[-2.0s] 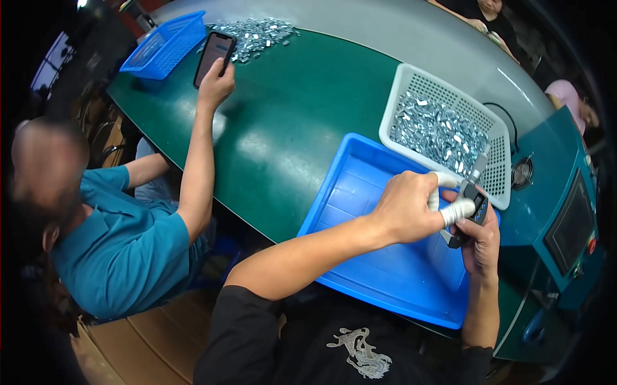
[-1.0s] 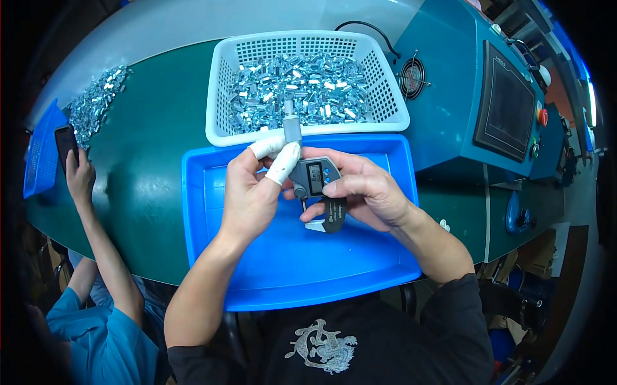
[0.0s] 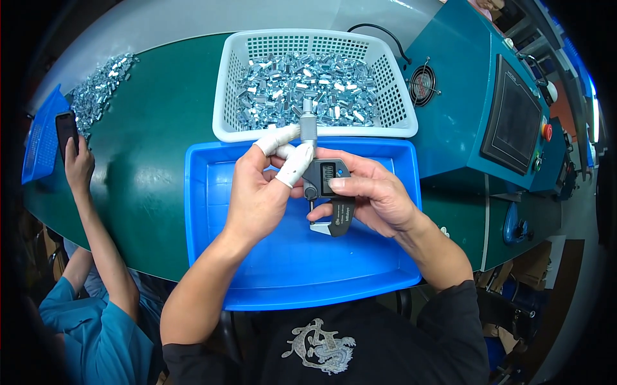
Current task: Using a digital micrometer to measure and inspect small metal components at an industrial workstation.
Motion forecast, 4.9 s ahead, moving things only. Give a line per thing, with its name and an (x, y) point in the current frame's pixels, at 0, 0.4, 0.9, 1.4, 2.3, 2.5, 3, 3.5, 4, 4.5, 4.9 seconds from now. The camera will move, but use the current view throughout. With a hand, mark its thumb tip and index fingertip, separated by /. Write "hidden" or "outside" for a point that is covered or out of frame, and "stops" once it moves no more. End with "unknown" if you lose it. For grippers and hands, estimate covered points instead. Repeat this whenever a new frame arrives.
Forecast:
left hand: (305, 153)/(300, 132) (308, 157)/(302, 131) (340, 194)/(324, 150) (341, 186)/(324, 146) (350, 194)/(326, 143) (347, 189)/(324, 140) (346, 190)/(324, 144) (343, 180)/(329, 155) (342, 180)/(332, 163) (342, 182)/(329, 163) (344, 184)/(327, 160)
right hand: (334, 181)/(305, 154) (336, 174)/(309, 147) (376, 129)/(314, 140) (357, 141)/(313, 142) (357, 148)/(322, 142) (358, 144)/(321, 141) (359, 138)/(318, 140) (355, 140)/(317, 151) (355, 144)/(319, 157) (356, 144)/(320, 157) (361, 144)/(315, 154)

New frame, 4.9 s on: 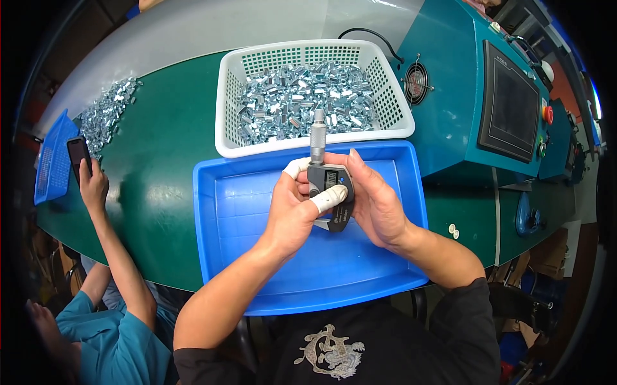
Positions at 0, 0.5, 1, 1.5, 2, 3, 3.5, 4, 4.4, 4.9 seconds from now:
digital micrometer: (329, 181) (330, 181) (329, 182) (330, 190) (318, 198) (329, 187) (317, 189) (318, 189) (293, 205) (327, 213)
left hand: (343, 190)/(327, 168) (345, 197)/(328, 167) (344, 188)/(329, 165) (306, 154)/(313, 143) (312, 163)/(300, 150) (291, 145)/(307, 144) (313, 175)/(320, 168) (301, 170)/(317, 177) (279, 183)/(292, 183) (315, 196)/(325, 202)
right hand: (353, 149)/(313, 163) (356, 142)/(311, 161) (353, 148)/(313, 166) (353, 146)/(306, 169) (314, 227)/(299, 179) (354, 142)/(304, 168) (322, 150)/(304, 158) (448, 210)/(431, 197) (528, 224)/(537, 233) (522, 212)/(537, 221)

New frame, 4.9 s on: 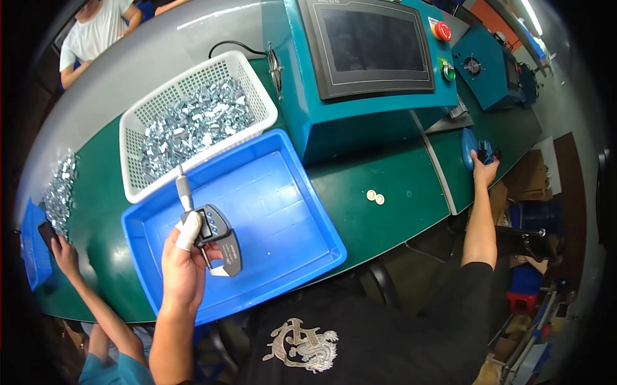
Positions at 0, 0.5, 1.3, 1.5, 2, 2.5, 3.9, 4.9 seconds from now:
digital micrometer: (208, 225) (199, 239) (144, 266) (160, 248) (175, 237) (187, 236) (190, 232) (192, 230)
blue micrometer stand with black knobs: (477, 152) (479, 160) (206, 242) (204, 241) (216, 243) (218, 246) (199, 253) (206, 252)
left hand: (188, 215)/(207, 216) (184, 230)/(200, 229) (133, 260)/(149, 253) (152, 240)/(165, 237) (170, 230)/(178, 231) (184, 231)/(190, 231) (185, 225)/(191, 223) (188, 224)/(191, 223)
right hand: (471, 151)/(493, 154) (484, 160)/(498, 155) (230, 247)/(204, 212) (229, 251)/(203, 215) (243, 256)/(220, 224) (247, 252)/(222, 226) (228, 244)/(212, 230) (220, 239)/(235, 211)

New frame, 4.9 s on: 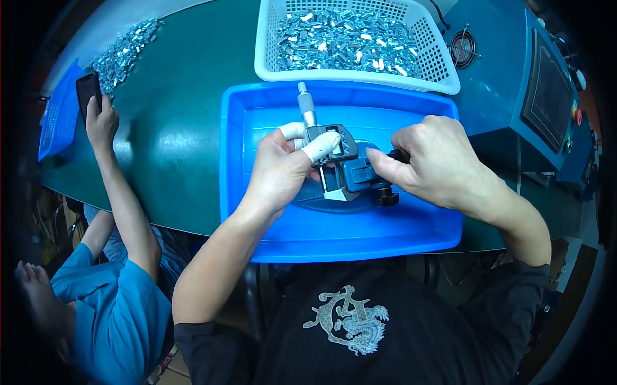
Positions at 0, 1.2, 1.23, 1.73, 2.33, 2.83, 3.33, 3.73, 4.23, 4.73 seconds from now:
digital micrometer: (330, 144) (330, 146) (331, 146) (330, 146) (329, 145) (329, 147) (329, 146) (330, 147) (331, 147) (343, 146)
blue micrometer stand with black knobs: (356, 177) (354, 178) (355, 178) (357, 177) (358, 175) (358, 174) (358, 173) (357, 174) (358, 175) (373, 178)
right hand: (376, 170)/(401, 150) (406, 192)/(389, 152) (407, 191)/(388, 153) (387, 187)/(417, 159) (383, 187)/(400, 157) (396, 200)/(385, 160) (386, 195)/(394, 155) (390, 196)/(391, 140) (381, 191)/(392, 153) (390, 173)/(420, 165)

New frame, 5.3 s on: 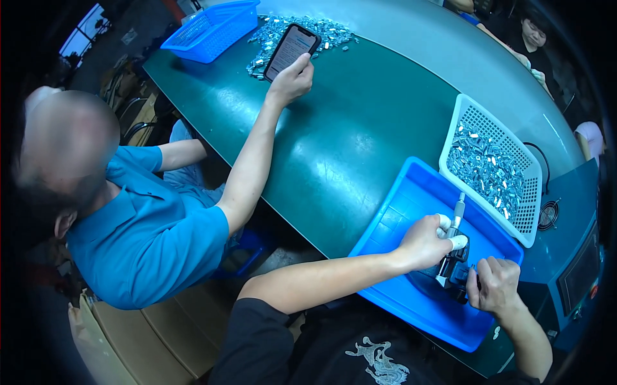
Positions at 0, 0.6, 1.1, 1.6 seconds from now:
right hand: (469, 276)/(483, 283) (468, 284)/(464, 266) (468, 274)/(469, 268) (456, 284)/(472, 275)

